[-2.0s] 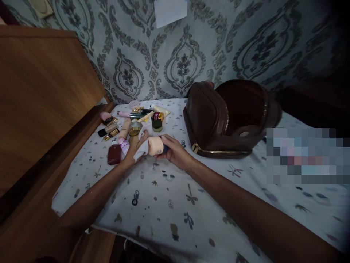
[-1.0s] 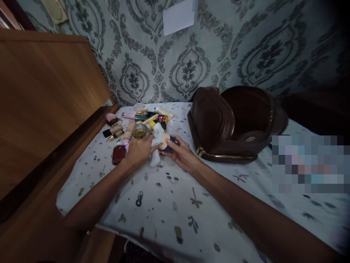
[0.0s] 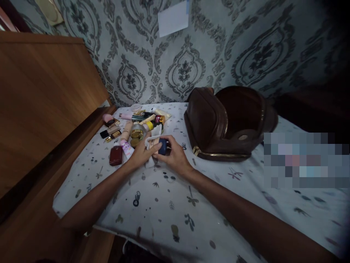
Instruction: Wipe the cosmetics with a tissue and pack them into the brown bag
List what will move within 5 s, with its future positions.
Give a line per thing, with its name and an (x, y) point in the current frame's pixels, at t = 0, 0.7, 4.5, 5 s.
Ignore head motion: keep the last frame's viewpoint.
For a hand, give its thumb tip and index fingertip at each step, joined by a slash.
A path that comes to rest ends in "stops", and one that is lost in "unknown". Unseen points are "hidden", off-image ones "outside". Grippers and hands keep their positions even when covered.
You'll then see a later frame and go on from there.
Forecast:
white tissue: (153, 139) (145, 152) (157, 152) (160, 153)
peach jar with blue lid: (159, 145) (156, 149) (220, 102) (220, 102)
left hand: (162, 143)/(160, 138) (151, 132)/(152, 137) (156, 144)/(152, 145) (159, 141)/(156, 151)
right hand: (153, 154)/(159, 140) (150, 156)/(156, 140) (167, 156)/(164, 154) (168, 159)/(163, 155)

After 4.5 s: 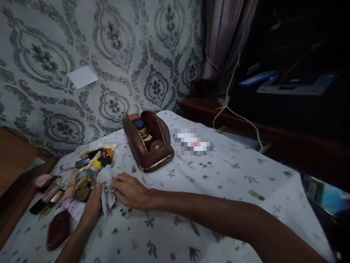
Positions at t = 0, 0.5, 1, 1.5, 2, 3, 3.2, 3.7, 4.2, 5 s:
white tissue: (107, 191) (108, 192) (109, 195) (105, 198) (104, 193) (89, 171) (85, 173) (99, 195) (103, 197) (101, 195)
frosted glass jar with gold lid: (85, 179) (85, 179) (85, 179) (85, 179) (85, 179) hidden hidden (119, 185) stops
left hand: (103, 184)/(103, 185) (101, 181)/(108, 191) (111, 184)/(111, 198) (107, 186)/(105, 198) (108, 186)/(102, 199) (93, 177)/(83, 168) (90, 176)/(82, 166) (105, 178)/(113, 181) (102, 178)/(111, 185) (108, 180)/(109, 179)
right hand: (114, 192)/(111, 191) (117, 194)/(111, 193) (116, 193)/(111, 194) (115, 196)/(108, 199) (115, 198)/(105, 202) (115, 200)/(114, 205) (116, 199)/(115, 204) (115, 198)/(110, 170) (114, 196)/(115, 173) (113, 199)/(114, 179)

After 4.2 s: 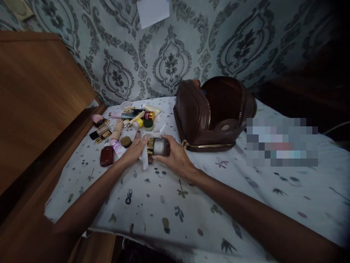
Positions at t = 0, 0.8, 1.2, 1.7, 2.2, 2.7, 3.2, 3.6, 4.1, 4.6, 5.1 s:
white tissue: (145, 152) (144, 150) (139, 149) (140, 153) (144, 147) (141, 157) (143, 155) (147, 146) (149, 144) (148, 146) (154, 145)
frosted glass jar with gold lid: (158, 147) (158, 149) (158, 147) (156, 149) (160, 144) (156, 150) (158, 146) (162, 140) (164, 139) (159, 150) (167, 138)
left hand: (149, 136)/(153, 146) (156, 140)/(152, 140) (144, 131)/(142, 143) (145, 132)/(145, 142) (148, 138)/(149, 132) (147, 136)/(154, 140) (150, 133)/(155, 136) (155, 149)/(158, 135) (156, 145)/(149, 136) (150, 137)/(154, 139) (156, 149)/(162, 144)
right hand: (154, 156)/(159, 137) (153, 158)/(158, 141) (153, 157)/(157, 141) (152, 159)/(156, 141) (154, 151)/(160, 141) (151, 160)/(155, 142) (153, 154)/(157, 136) (157, 148)/(164, 129) (159, 145)/(165, 136) (158, 157)/(154, 140) (162, 140)/(165, 136)

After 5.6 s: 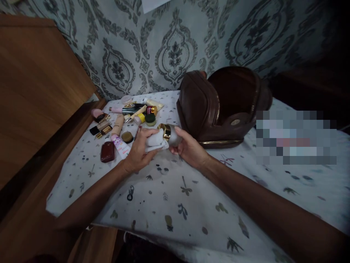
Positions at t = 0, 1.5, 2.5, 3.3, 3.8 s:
white tissue: (156, 140) (149, 138) (146, 141) (148, 148) (159, 151)
frosted glass jar with gold lid: (171, 135) (164, 142) (161, 147) (165, 151) (167, 154)
left hand: (161, 147)/(159, 131) (155, 133)/(154, 135) (153, 143)/(155, 137) (154, 150)/(156, 145) (163, 156)/(168, 148)
right hand: (173, 127)/(166, 133) (157, 152)/(161, 137) (157, 155)/(161, 142) (167, 161)/(167, 142) (169, 162)/(166, 142)

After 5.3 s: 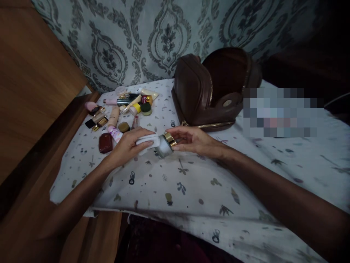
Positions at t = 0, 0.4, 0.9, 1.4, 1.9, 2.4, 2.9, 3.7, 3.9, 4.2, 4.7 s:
white tissue: (149, 142) (153, 142) (149, 152) (150, 156) (148, 145) (145, 146) (151, 145) (161, 157) (159, 155) (143, 144) (142, 142)
frosted glass jar with gold lid: (165, 144) (166, 150) (169, 153) (172, 155) (160, 147) (159, 151) (162, 153) (165, 132) (166, 130) (164, 141) (165, 138)
left hand: (154, 142)/(157, 137) (159, 144)/(162, 140) (154, 151)/(155, 153) (155, 154)/(156, 155) (150, 146)/(153, 138) (149, 141)/(150, 144) (155, 145)/(155, 146) (160, 149)/(160, 153) (157, 146)/(155, 153) (145, 135)/(143, 139) (146, 130)/(142, 133)
right hand: (172, 150)/(164, 134) (174, 154)/(164, 138) (179, 159)/(164, 140) (179, 161)/(166, 145) (162, 154)/(157, 140) (169, 160)/(160, 139) (168, 157)/(160, 140) (169, 143)/(173, 124) (169, 143)/(175, 122) (169, 147)/(166, 129) (173, 147)/(170, 126)

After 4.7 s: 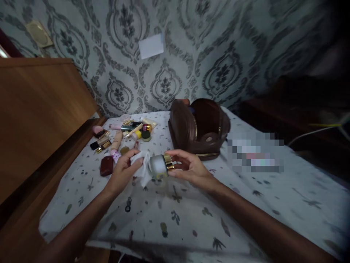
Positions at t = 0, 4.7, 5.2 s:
white tissue: (143, 167) (157, 172) (155, 172)
left hand: (146, 158)/(143, 159) (159, 166)/(157, 169) (157, 166)/(156, 168)
right hand: (167, 174)/(165, 155) (202, 137)/(199, 140) (192, 131)/(195, 140)

